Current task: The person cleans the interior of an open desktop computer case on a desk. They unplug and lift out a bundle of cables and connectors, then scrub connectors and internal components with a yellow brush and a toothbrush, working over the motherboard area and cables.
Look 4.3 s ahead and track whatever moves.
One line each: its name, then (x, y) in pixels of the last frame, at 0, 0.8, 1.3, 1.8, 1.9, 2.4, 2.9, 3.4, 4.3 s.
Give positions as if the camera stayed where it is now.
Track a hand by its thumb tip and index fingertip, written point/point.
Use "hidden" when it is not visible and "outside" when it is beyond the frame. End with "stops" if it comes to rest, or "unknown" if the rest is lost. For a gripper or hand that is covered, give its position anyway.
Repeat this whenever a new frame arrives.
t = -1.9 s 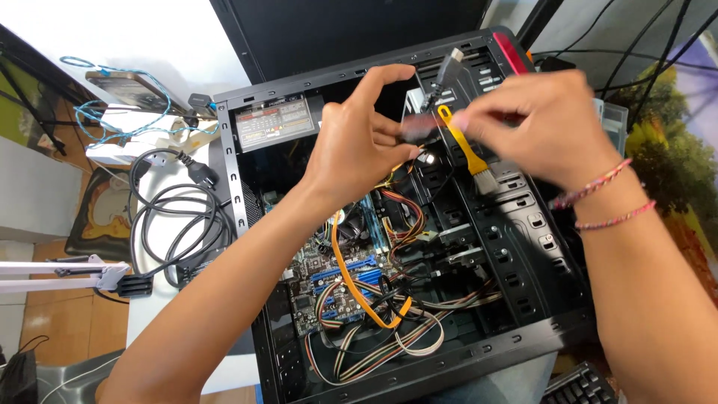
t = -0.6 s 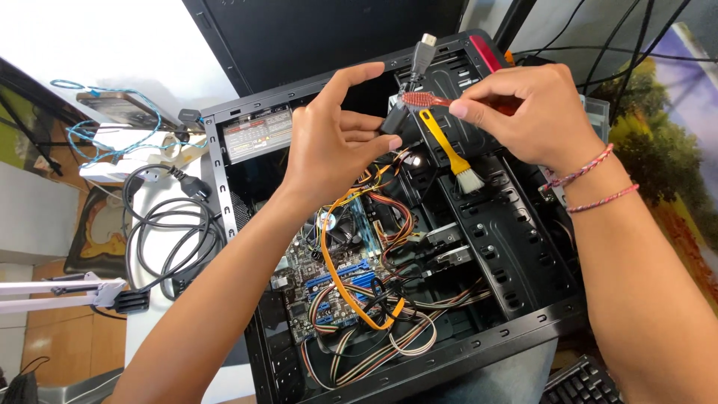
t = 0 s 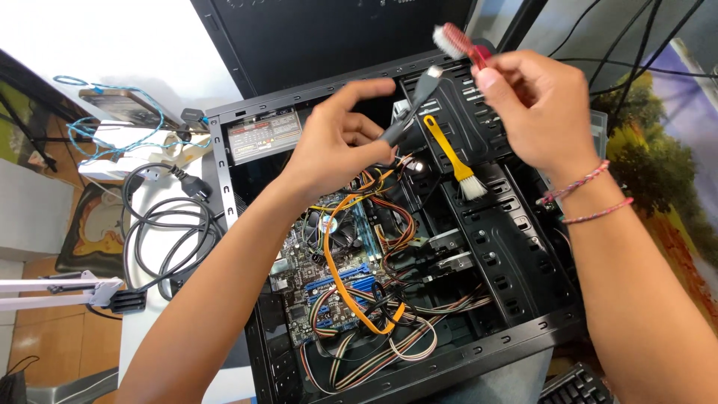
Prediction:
red toothbrush: (482, 58) (453, 102) (453, 108) (462, 99) (462, 104) (445, 123) (428, 111) stops
yellow brush: (452, 156) (452, 156) (452, 156) (452, 156) (452, 156) (438, 139) (444, 118) (412, 133) (433, 121)
coiled black HDMI cable: (395, 131) (381, 119) (390, 124) (375, 113) (376, 114) (373, 134) (369, 139) (366, 154) (375, 149)
left hand: (383, 151)/(388, 85) (394, 127)/(386, 123) (400, 135)/(381, 129) (381, 121)/(372, 134) (373, 127)/(373, 134) (376, 151)/(372, 133) (373, 152)/(365, 137) (372, 161)/(369, 148) (373, 164)/(371, 148)
right hand: (476, 81)/(474, 76) (452, 103)/(447, 98) (450, 112)/(446, 106) (476, 109)/(460, 95) (475, 112)/(461, 96) (437, 157)/(452, 147) (447, 138)/(464, 129) (411, 138)/(403, 126) (435, 125)/(429, 123)

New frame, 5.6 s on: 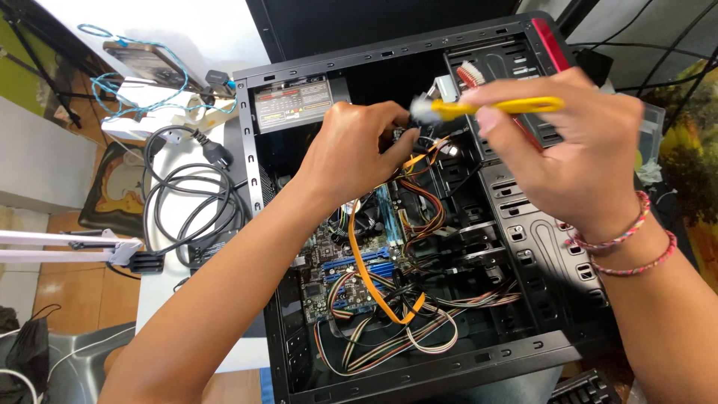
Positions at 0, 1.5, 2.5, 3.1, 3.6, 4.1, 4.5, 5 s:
yellow brush: (485, 108) (495, 90) (498, 90) (508, 71) (490, 82) (490, 82) (497, 67) (506, 75)
coiled black HDMI cable: (411, 126) (409, 105) (410, 108) (421, 113) (426, 116) (430, 117) (436, 122) (435, 121)
left hand: (414, 135)/(405, 127) (411, 117)/(407, 119) (402, 112)/(412, 137) (421, 124)/(409, 147) (427, 134)/(414, 153) (431, 135)/(413, 152) (436, 144)/(423, 158) (435, 142)/(421, 155)
right hand: (486, 109)/(478, 94) (499, 102)/(492, 90) (498, 94)/(492, 76) (523, 69)/(510, 65) (514, 75)/(507, 63) (518, 72)/(512, 59) (536, 59)/(519, 55) (549, 53)/(529, 53)

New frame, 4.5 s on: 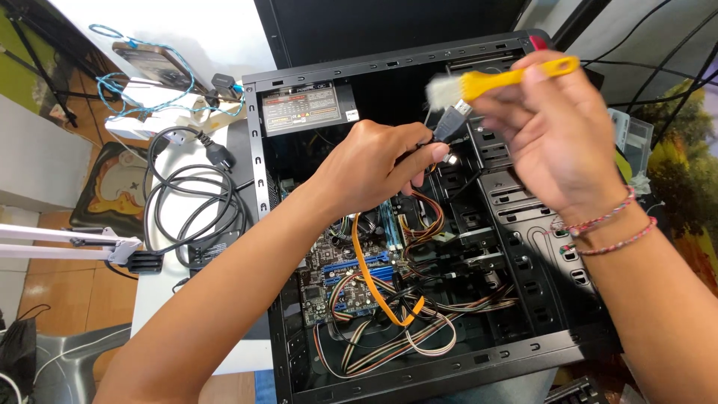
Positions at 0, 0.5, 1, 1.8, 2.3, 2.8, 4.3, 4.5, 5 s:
yellow brush: (501, 80) (510, 87) (541, 68) (539, 71) (534, 78) (542, 75) (547, 80) (536, 84) (542, 74)
coiled black HDMI cable: (443, 130) (442, 129) (441, 126) (436, 132) (432, 140) (433, 137) (436, 137) stops
left hand: (443, 151)/(429, 164) (442, 149)/(427, 161) (440, 146)/(422, 159) (435, 152)/(416, 160) (423, 157)/(414, 154) (422, 155)/(419, 147) (426, 156)/(417, 154) (422, 161)/(407, 164) (431, 160)/(410, 162)
right hand: (539, 73)/(523, 69) (551, 68)/(533, 68) (583, 53)/(559, 57) (573, 61)/(557, 60) (555, 70)/(542, 67) (568, 61)/(551, 66) (572, 62)/(551, 66) (559, 70)/(544, 72) (571, 58)/(548, 58)

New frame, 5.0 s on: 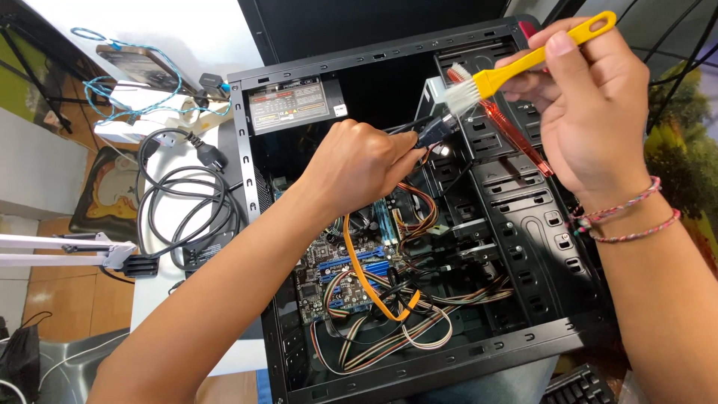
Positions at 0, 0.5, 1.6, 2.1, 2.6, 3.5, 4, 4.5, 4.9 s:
yellow brush: (527, 61) (523, 72) (532, 67) (519, 69) (503, 88) (482, 97) (498, 97) (492, 88) (489, 91)
coiled black HDMI cable: (429, 134) (428, 137) (426, 131) (425, 130) (401, 146) (398, 141) (418, 138) (409, 124) (409, 122)
left hand: (420, 153)/(399, 156) (422, 155)/(404, 154) (420, 148)/(400, 151) (420, 146)/(399, 152) (412, 151)/(401, 142) (409, 154)/(398, 132) (410, 152)/(396, 152) (413, 136)/(389, 147) (415, 129)/(390, 147)
right hand: (556, 43)/(532, 44) (570, 47)/(544, 67) (566, 47)/(538, 68) (557, 44)/(517, 66) (541, 56)/(499, 73) (486, 90)/(481, 87) (500, 84)/(499, 67) (506, 81)/(499, 75) (506, 78)/(499, 72)

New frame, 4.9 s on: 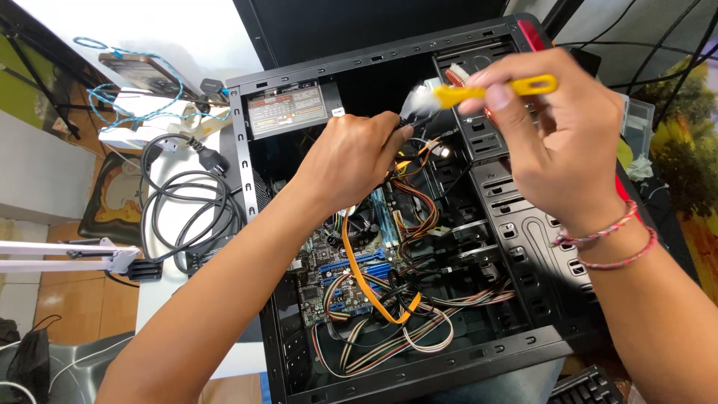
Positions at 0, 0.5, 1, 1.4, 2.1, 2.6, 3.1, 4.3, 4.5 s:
yellow brush: (480, 92) (474, 87) (480, 80) (476, 84) (474, 132) (449, 145) (439, 148) (490, 101) (468, 109)
coiled black HDMI cable: (404, 123) (398, 116) (381, 142) (371, 146) (409, 144) (417, 133) (418, 132) (402, 132) (406, 131)
left hand: (410, 130)/(385, 148) (398, 118)/(397, 143) (395, 111)/(407, 139) (392, 105)/(411, 133) (394, 182)/(441, 125) (400, 179)/(417, 112) (411, 185)/(419, 115) (407, 163)/(410, 86) (412, 164)/(420, 83)
right hand: (497, 79)/(490, 72) (481, 91)/(470, 81) (495, 84)/(482, 75) (504, 76)/(488, 71) (498, 104)/(483, 107) (460, 133)/(446, 129) (445, 140)/(437, 131) (498, 90)/(488, 86) (495, 87)/(479, 88)

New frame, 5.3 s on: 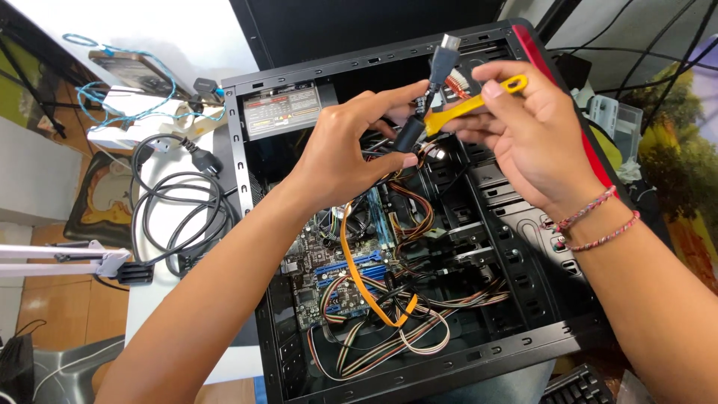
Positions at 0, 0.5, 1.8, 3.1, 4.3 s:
yellow brush: (471, 104) (468, 104) (499, 81) (518, 104) (498, 132)
coiled black HDMI cable: (409, 132) (402, 134) (404, 137) (392, 113) (386, 142)
left hand: (415, 165)/(425, 81) (407, 160)/(409, 64) (407, 168)/(409, 58) (398, 137)/(408, 116) (362, 164)/(387, 139)
right hand: (497, 83)/(483, 78) (515, 72)/(505, 67) (510, 79)/(505, 74) (517, 117)/(510, 100) (448, 150)/(448, 143)

